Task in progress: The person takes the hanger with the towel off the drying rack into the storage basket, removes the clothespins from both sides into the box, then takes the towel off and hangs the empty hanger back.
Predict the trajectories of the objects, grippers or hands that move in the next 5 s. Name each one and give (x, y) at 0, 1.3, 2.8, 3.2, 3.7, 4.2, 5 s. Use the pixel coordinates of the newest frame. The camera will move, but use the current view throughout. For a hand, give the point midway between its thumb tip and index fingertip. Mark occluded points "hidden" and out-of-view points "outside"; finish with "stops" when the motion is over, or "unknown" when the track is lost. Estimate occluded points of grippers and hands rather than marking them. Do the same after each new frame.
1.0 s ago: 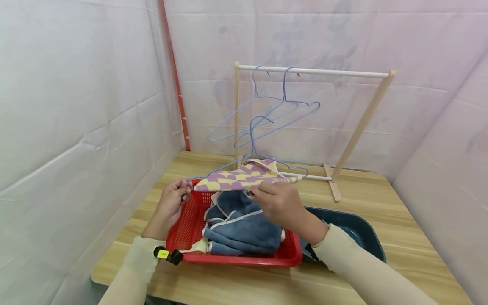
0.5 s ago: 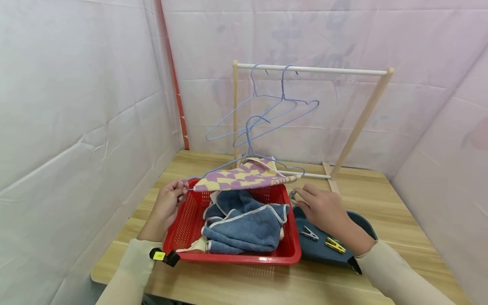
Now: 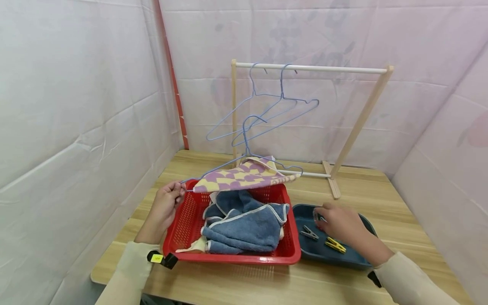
blue wire hanger: (246, 164) (247, 165) (241, 158) stops
purple and yellow patterned towel: (242, 177) (238, 178) (238, 180) (239, 193) (232, 209) (235, 210) (231, 215)
pale gray clothespin: (316, 217) hidden hidden (314, 226) stops
right hand: (325, 222) (263, 189) (246, 191) (241, 212) (238, 254) (245, 253) (233, 185)

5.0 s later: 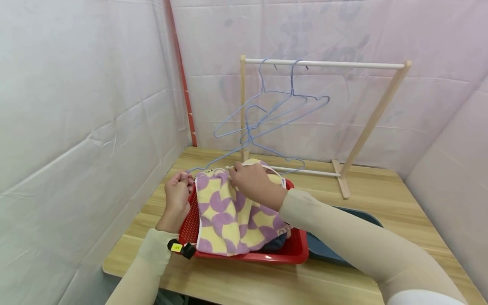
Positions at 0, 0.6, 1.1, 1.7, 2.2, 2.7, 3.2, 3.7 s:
blue wire hanger: (249, 154) (249, 155) (249, 154) (248, 149) (251, 146) (267, 136) (285, 131) (300, 115)
purple and yellow patterned towel: (238, 212) (236, 212) (243, 209) (247, 212) (249, 214) (250, 216) stops
left hand: (195, 175) (193, 176) (192, 173) (192, 169) (196, 165) (209, 156) (229, 145) (250, 132)
right hand: (241, 182) (245, 184) (259, 221) (264, 247) (269, 254) (284, 255) (294, 242) (301, 228)

